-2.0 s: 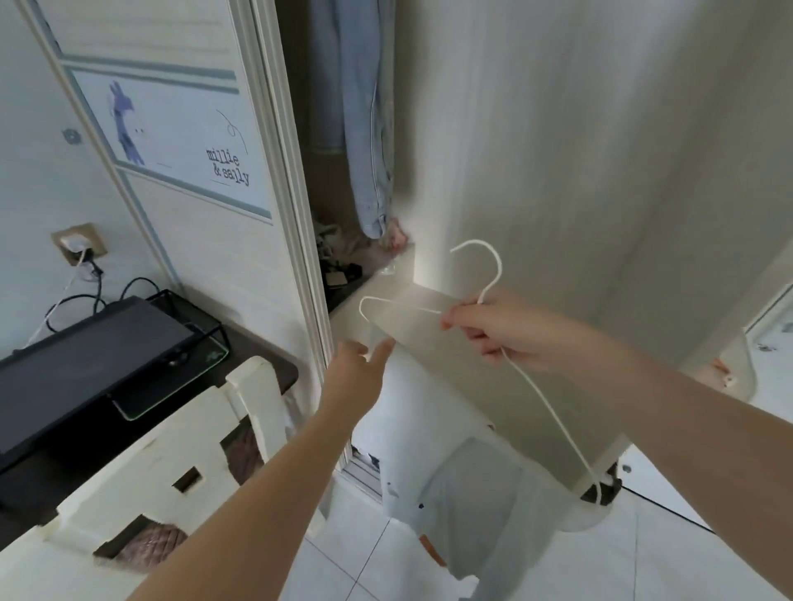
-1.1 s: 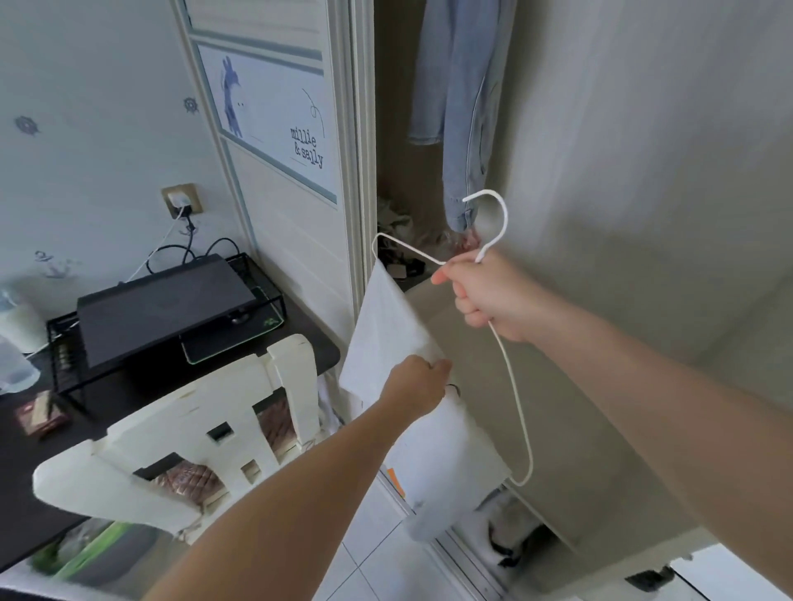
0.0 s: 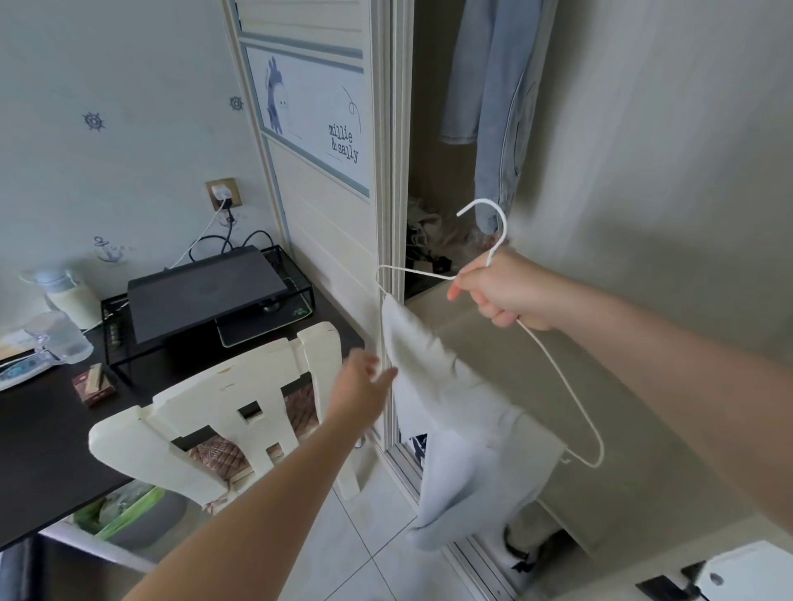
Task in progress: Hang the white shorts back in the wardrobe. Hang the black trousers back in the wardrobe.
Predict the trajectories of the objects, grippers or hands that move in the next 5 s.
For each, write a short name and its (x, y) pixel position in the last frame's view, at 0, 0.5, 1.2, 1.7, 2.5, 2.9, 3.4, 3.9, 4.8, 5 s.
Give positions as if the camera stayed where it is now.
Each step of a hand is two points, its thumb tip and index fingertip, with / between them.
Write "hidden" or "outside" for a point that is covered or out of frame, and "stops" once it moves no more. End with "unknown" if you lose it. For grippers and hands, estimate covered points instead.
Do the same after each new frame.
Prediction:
white shorts on a wire hanger: (471, 434) (471, 414) (474, 274) (519, 132) outside outside outside outside outside outside
left hand: (394, 368)/(381, 368) (407, 221)/(400, 232) (478, 90)/(484, 100) outside outside outside outside outside outside outside
right hand: (464, 285)/(455, 298) (454, 232)/(455, 236) outside/(524, 69) outside outside outside outside outside outside outside

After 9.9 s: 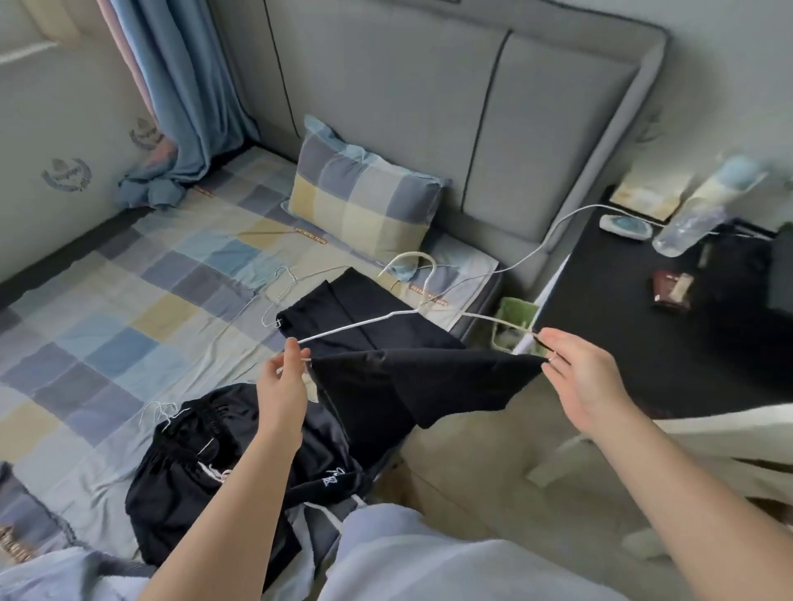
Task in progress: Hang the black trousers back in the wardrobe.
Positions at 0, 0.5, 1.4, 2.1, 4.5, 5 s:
black trousers on a wire hanger: (415, 384) (575, 573) outside outside hidden hidden
left hand: (291, 338)/(302, 355) (508, 424)/(486, 433) outside unknown
right hand: (549, 340)/(540, 329) outside unknown

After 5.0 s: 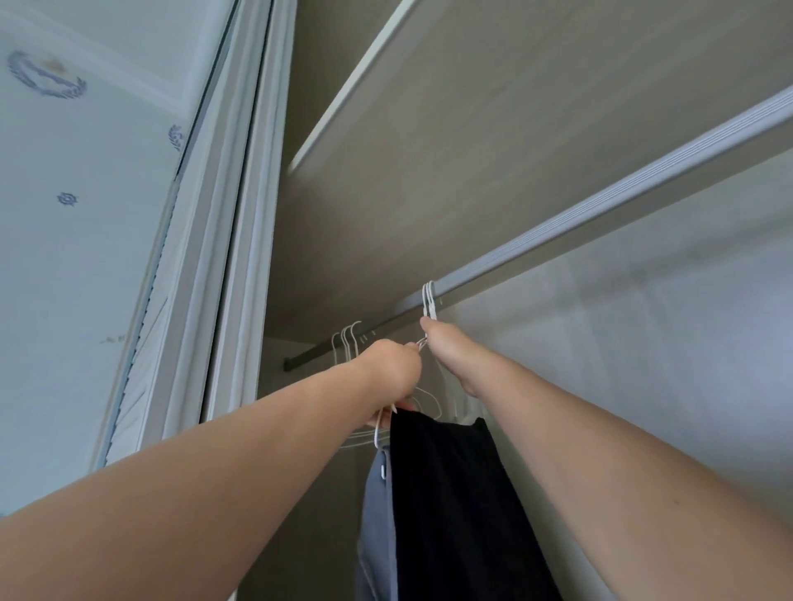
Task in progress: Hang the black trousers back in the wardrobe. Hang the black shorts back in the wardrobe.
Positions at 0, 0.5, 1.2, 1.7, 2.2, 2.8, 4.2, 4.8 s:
black trousers on a wire hanger: (461, 514) (461, 541) outside stops
right hand: (426, 318)/(433, 327) (433, 325)/(429, 329) outside unknown

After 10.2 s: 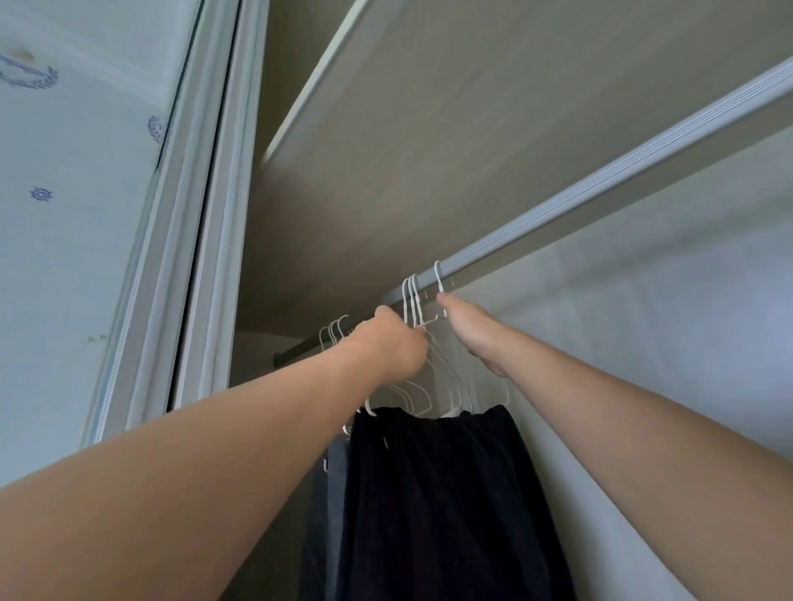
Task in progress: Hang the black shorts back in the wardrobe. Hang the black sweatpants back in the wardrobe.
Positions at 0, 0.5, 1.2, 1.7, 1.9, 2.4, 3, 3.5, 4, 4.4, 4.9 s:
black shorts on a wire hanger: (452, 508) (446, 516) outside hidden hidden hidden hidden hidden hidden hidden hidden
left hand: (419, 327)/(389, 325) (390, 346)/(379, 365) outside/(57, 312) unknown
right hand: (443, 294)/(442, 301) (410, 312)/(404, 323) (241, 400)/(282, 312) unknown

